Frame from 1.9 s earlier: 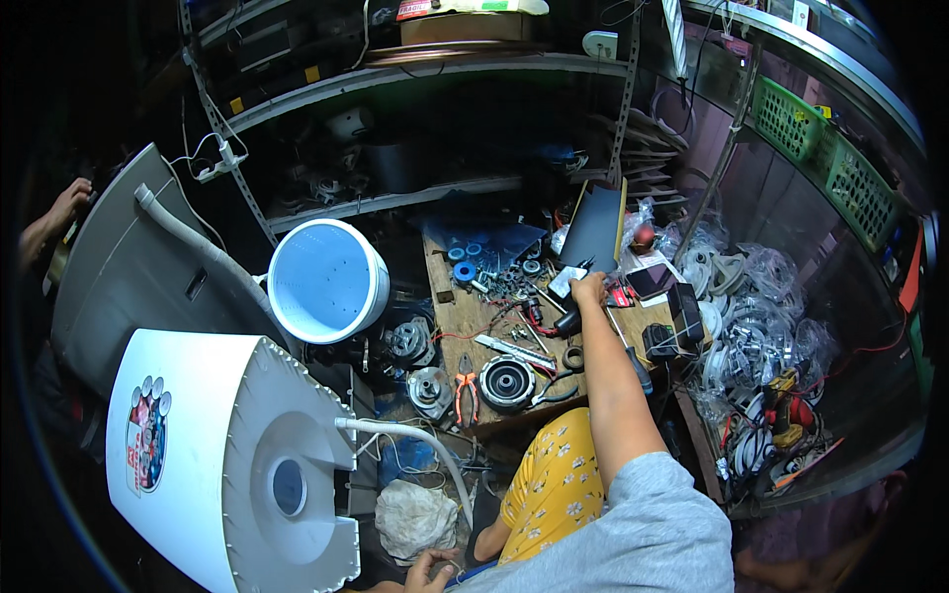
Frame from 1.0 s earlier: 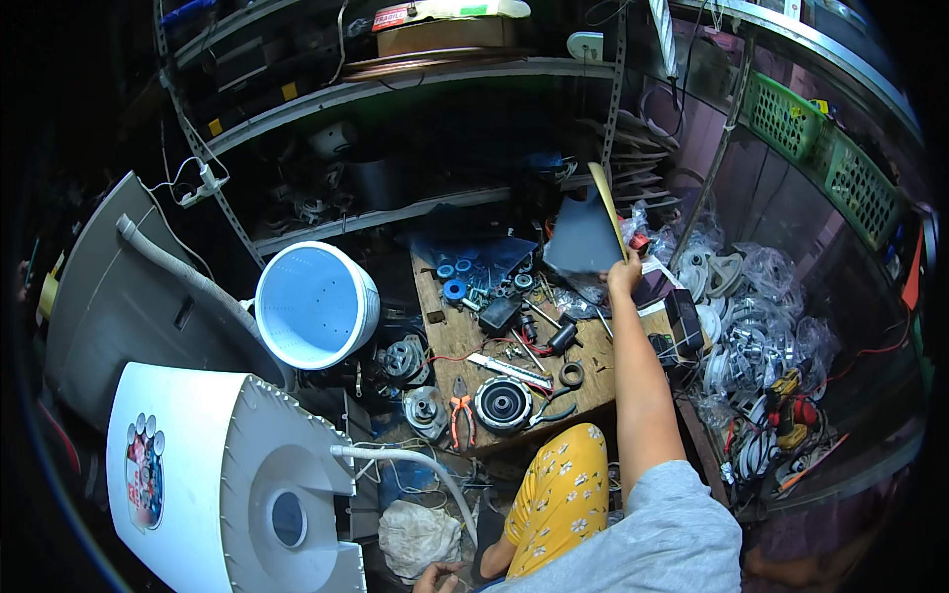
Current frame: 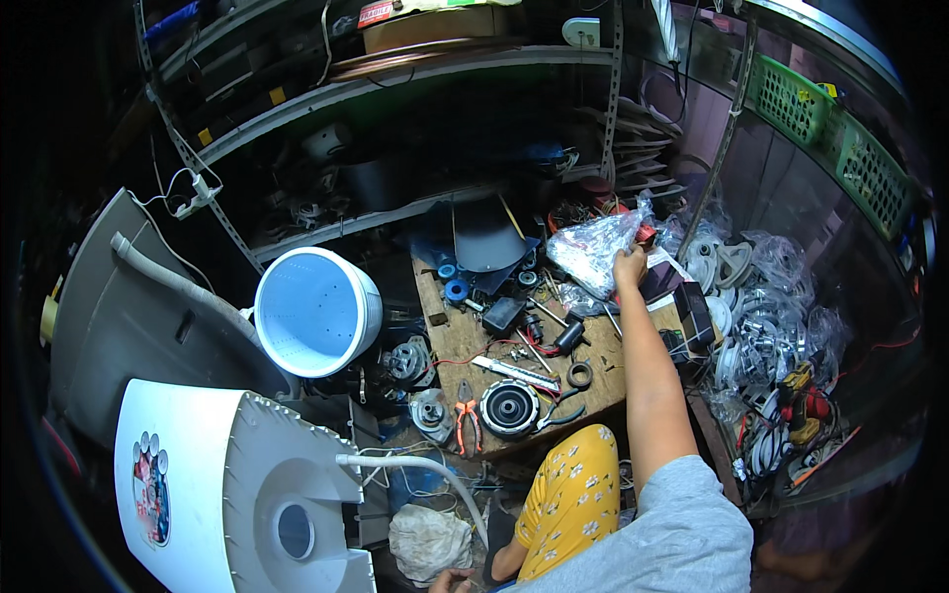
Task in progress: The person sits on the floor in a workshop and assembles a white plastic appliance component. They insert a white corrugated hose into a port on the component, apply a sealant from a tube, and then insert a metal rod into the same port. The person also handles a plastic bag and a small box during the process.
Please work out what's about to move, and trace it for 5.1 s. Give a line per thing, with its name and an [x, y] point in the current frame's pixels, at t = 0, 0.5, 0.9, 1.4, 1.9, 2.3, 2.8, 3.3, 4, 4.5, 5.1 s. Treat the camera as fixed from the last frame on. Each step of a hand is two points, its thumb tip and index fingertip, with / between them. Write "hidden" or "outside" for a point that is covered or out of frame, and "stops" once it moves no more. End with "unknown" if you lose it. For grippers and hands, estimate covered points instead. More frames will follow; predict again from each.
crumpled clear plastic bag: [596, 248] [568, 242] [585, 231] [646, 259] [544, 488] [478, 512] [463, 517] [473, 514] [536, 498] [548, 481] [691, 475]
long screwdriver with blue and black handle: [639, 371] [639, 371] [639, 371] [639, 371] [639, 371] [628, 358] [592, 350] [577, 305] [582, 315] stops
left hand: [466, 583]/[463, 575] [468, 589]/[464, 584] [470, 584]/[469, 579] [489, 553]/[476, 535] [543, 520]/[525, 496] [475, 540]/[461, 526] [458, 545]/[446, 532] [459, 553]/[463, 541] [532, 532]/[520, 512] [546, 516]/[536, 493] [641, 498]/[655, 458]
right hand: [616, 250]/[628, 247] [578, 234]/[589, 234] [597, 207]/[599, 211] [646, 246]/[637, 257] [540, 522]/[528, 505] [623, 369]/[624, 341] [593, 366]/[594, 349] [574, 304]/[572, 287] [565, 362]/[582, 340] [578, 483]/[569, 426] [597, 481]/[607, 414]

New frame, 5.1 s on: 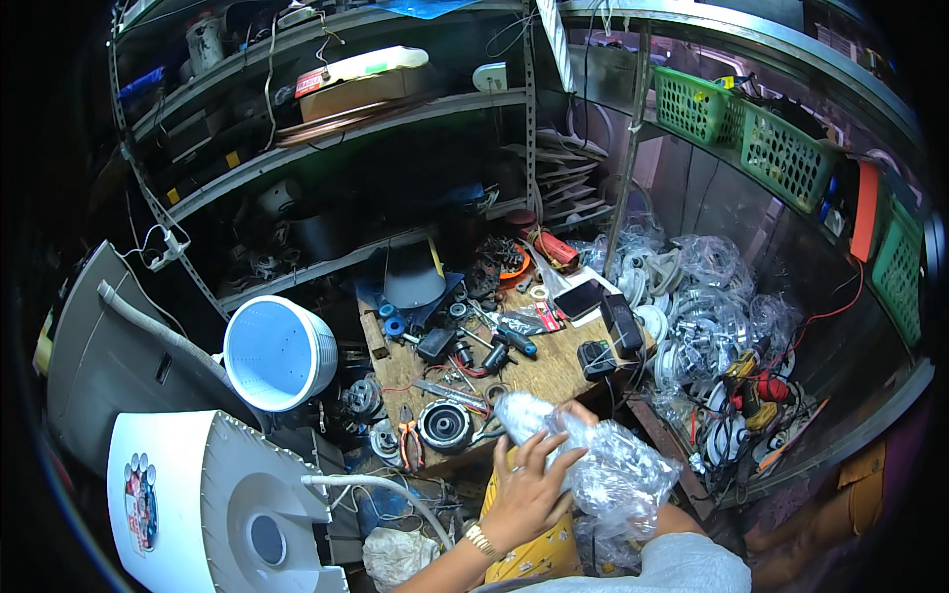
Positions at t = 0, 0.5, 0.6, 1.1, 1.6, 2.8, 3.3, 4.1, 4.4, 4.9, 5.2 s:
crumpled clear plastic bag: [605, 467] [550, 322] [545, 316] [509, 283] [508, 321] stops
clear cable tie packet with red header: [547, 274] hidden hidden hidden [534, 259] [500, 227] [372, 506] [372, 530] [353, 530] [374, 524] [389, 492]
left hand: [568, 493]/[572, 454] [419, 579]/[398, 558] [417, 583]/[393, 562] [429, 582]/[408, 561] [428, 586]/[405, 568] [422, 563]/[410, 542] [392, 523]/[403, 511] [418, 538]/[403, 521] [411, 537]/[389, 520] [388, 534]/[364, 519] [426, 527]/[405, 500]
right hand: [530, 482]/[534, 421] [523, 327]/[534, 288] [523, 327]/[531, 291] [512, 291]/[523, 260] [524, 268]/[531, 264] [511, 246]/[508, 233] [430, 514]/[417, 504] [430, 524]/[423, 518] [426, 525]/[418, 518] [440, 486]/[433, 491] [437, 501]/[441, 503]

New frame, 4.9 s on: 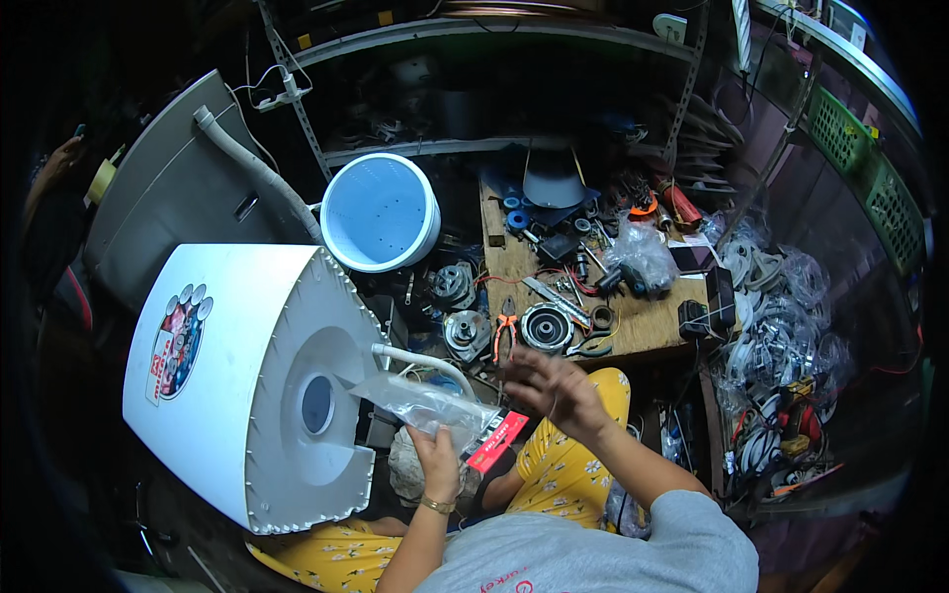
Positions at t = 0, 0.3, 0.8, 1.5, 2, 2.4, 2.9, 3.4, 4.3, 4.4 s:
clear cable tie packet with red header: [440, 414] [475, 382] [647, 242] [631, 240] stops
thin white cable tie: hidden [506, 418] [482, 444] [415, 432] [408, 362] [406, 357] [384, 349] [387, 352] hidden hidden
left hand: [449, 428]/[427, 406] [499, 429]/[486, 395] [479, 449]/[477, 426] [401, 428]/[415, 425] [410, 390]/[397, 380] [414, 384]/[405, 370] [277, 438]/[238, 391] [257, 442]/[249, 397] [272, 450]/[253, 400] [281, 451]/[270, 406]
right hand: [546, 385]/[536, 390] [520, 404]/[521, 407] [651, 247]/[656, 248] [421, 443]/[423, 435] [423, 345]/[423, 344] [410, 337]/[413, 328] [381, 353]/[389, 344] [379, 346]/[391, 346] [594, 274]/[594, 262] [613, 262]/[617, 257]

